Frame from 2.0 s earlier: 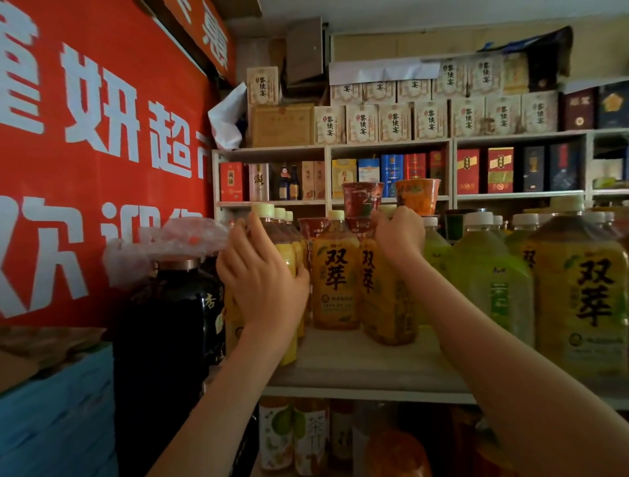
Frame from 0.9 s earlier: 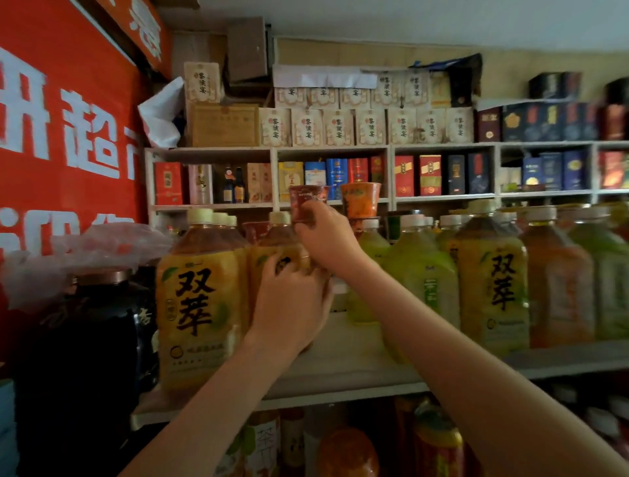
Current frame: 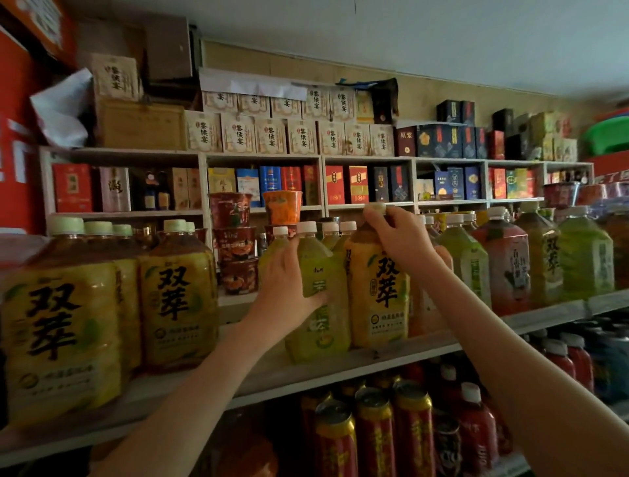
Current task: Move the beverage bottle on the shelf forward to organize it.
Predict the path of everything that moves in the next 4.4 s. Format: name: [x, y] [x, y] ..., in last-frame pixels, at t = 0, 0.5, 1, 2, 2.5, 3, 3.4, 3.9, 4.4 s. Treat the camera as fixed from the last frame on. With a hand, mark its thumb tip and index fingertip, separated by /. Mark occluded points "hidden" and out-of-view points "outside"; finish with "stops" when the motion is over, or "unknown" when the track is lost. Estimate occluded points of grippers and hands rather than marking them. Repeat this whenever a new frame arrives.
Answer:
yellow-label lemon tea bottle: [378, 285] [343, 264] [204, 297] [159, 314] stops
yellow-label lemon tea bottle: [543, 258] [543, 258] [543, 258] [543, 258] [543, 258] [543, 258] [533, 263] [580, 250] [577, 295]
left hand: [338, 296]/[299, 232] [296, 238]/[289, 229] [116, 275]/[131, 251] [239, 298]/[224, 259] [422, 294]/[416, 274] [544, 274]/[535, 250] [533, 248]/[527, 232] [616, 243]/[557, 232] outside/[589, 246]
right hand: [366, 205]/[371, 227] [331, 141]/[332, 184] [200, 194]/[205, 226] [229, 244]/[223, 241] [407, 268]/[393, 267] [577, 228]/[574, 224] [514, 209]/[517, 219] [577, 178]/[579, 190] [580, 185]/[570, 201]

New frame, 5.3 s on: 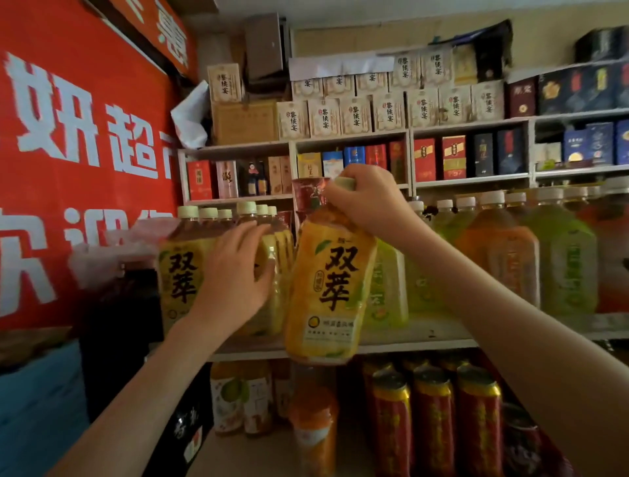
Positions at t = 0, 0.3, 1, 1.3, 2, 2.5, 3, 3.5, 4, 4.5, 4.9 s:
yellow-label lemon tea bottle: [329, 285] [309, 263] [309, 273] [310, 276] [306, 269] stops
light green tea bottle: [562, 258] [562, 258] [562, 258] [562, 258] [562, 258] [562, 258] [562, 258] [562, 258] [562, 258] [569, 255] [603, 145]
left hand: [275, 259]/[266, 221] [284, 271]/[275, 213] [313, 279]/[277, 217] [325, 252]/[282, 216] [359, 277]/[337, 241] [356, 282]/[336, 239] [357, 284]/[337, 241] [373, 275]/[357, 221] [453, 280]/[450, 248] [399, 252]/[404, 226] [464, 209]/[439, 176]
right hand: [320, 182]/[333, 195] [292, 179]/[304, 185] [287, 204]/[302, 216] [296, 199]/[310, 194] [353, 246]/[362, 227] [353, 245]/[367, 220] [359, 251]/[362, 221] [353, 217]/[357, 224] [557, 191]/[577, 179] [564, 184]/[553, 195] outside/[623, 69]

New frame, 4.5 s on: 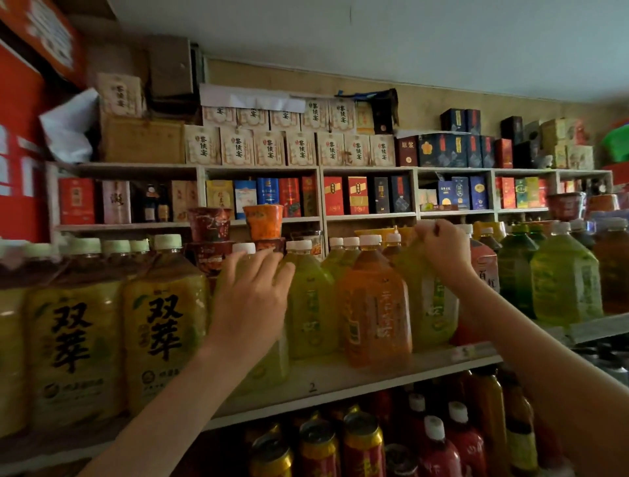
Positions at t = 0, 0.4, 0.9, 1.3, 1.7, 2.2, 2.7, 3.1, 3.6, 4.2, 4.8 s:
light green tea bottle: [254, 329] [254, 329] [254, 329] [254, 329] [254, 329] [254, 329] [254, 329] [248, 325] [247, 327] [237, 321] [237, 321]
light green tea bottle: [430, 293] [441, 201] [338, 270] [319, 306] [317, 310] stops
left hand: [278, 297]/[283, 269] [325, 258]/[309, 220] [279, 266]/[273, 225] [248, 326]/[268, 253] [254, 332]/[273, 260] [240, 320]/[270, 261] [252, 280]/[254, 215] [241, 259]/[236, 241] [235, 259]/[234, 244] [332, 286]/[324, 251] [362, 291]/[362, 274]
right hand: [424, 229]/[417, 239] [458, 107]/[452, 139] [336, 166]/[339, 194] [314, 223]/[314, 245] [309, 232]/[307, 250] [305, 232]/[314, 243] [294, 239]/[306, 248] [305, 230]/[312, 244] [299, 240]/[306, 254] [367, 241]/[374, 219] [363, 241]/[364, 254]

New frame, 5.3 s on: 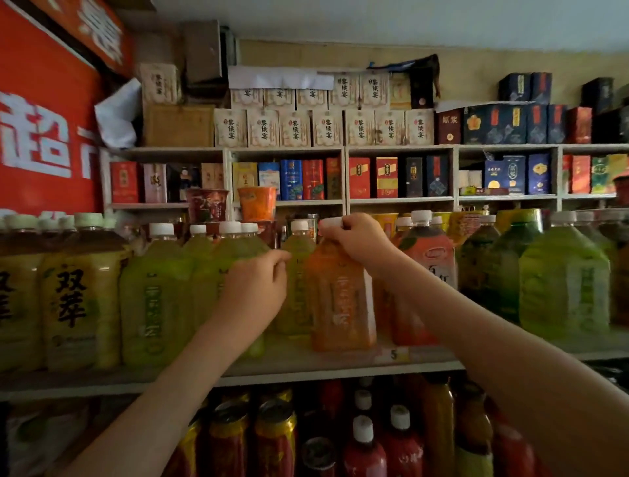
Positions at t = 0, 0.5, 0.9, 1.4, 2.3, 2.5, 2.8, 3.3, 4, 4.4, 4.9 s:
orange tea bottle: [340, 292] [360, 290] [360, 292] [369, 291] stops
light green tea bottle: [564, 280] [564, 280] [564, 280] [564, 280] [558, 289] [556, 283] [585, 274] [506, 267] [287, 292] [305, 288] [301, 294]
left hand: [286, 259]/[294, 247] [340, 281]/[346, 287] [345, 276]/[342, 260] [496, 329]/[499, 302] [548, 307]/[545, 288] [540, 298]/[554, 290] [577, 295]/[567, 274] [549, 284]/[486, 237] [244, 287]/[237, 233] [252, 299]/[242, 241] [296, 284]/[277, 239]
right hand: [321, 224]/[328, 236] [348, 220]/[354, 229] [351, 231]/[357, 228] [522, 320]/[518, 292] [558, 218]/[553, 224] [560, 214]/[558, 225] [616, 200]/[610, 206] [514, 141]/[507, 170] [267, 192]/[285, 214] [286, 199]/[300, 217] [284, 224]/[302, 239]

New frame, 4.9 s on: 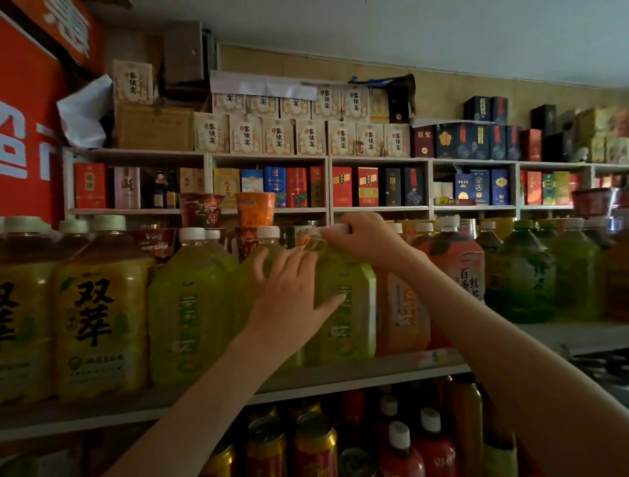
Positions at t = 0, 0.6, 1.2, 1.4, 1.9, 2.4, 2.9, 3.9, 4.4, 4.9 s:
light green tea bottle: [580, 270] [597, 271] [605, 271] [616, 269] outside outside [306, 82] [174, 212] hidden hidden
left hand: [348, 289]/[319, 244] [578, 275]/[573, 242] [576, 277]/[565, 258] [575, 275]/[562, 256] outside/[613, 231] outside/[569, 187] [226, 172]/[234, 162] [205, 242]/[196, 226] [203, 245]/[195, 218] [204, 245]/[196, 225]
right hand: [322, 228]/[339, 244] [570, 224]/[563, 217] [567, 225]/[573, 225] [584, 220]/[587, 225] outside [599, 113]/[604, 129] [392, 4]/[404, 14] [193, 173]/[204, 178] [213, 238]/[218, 240] [208, 229]/[219, 231]

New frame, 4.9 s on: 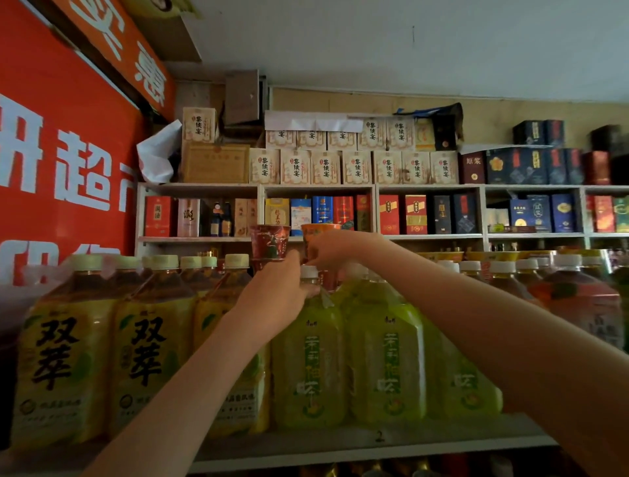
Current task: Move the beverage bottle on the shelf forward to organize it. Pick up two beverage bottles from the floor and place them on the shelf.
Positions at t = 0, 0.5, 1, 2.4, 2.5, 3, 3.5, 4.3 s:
left hand: [320, 284]/[308, 263] [461, 313]/[453, 267] outside outside outside outside outside unknown
right hand: [309, 264]/[316, 266] [450, 293]/[438, 285] outside outside outside unknown

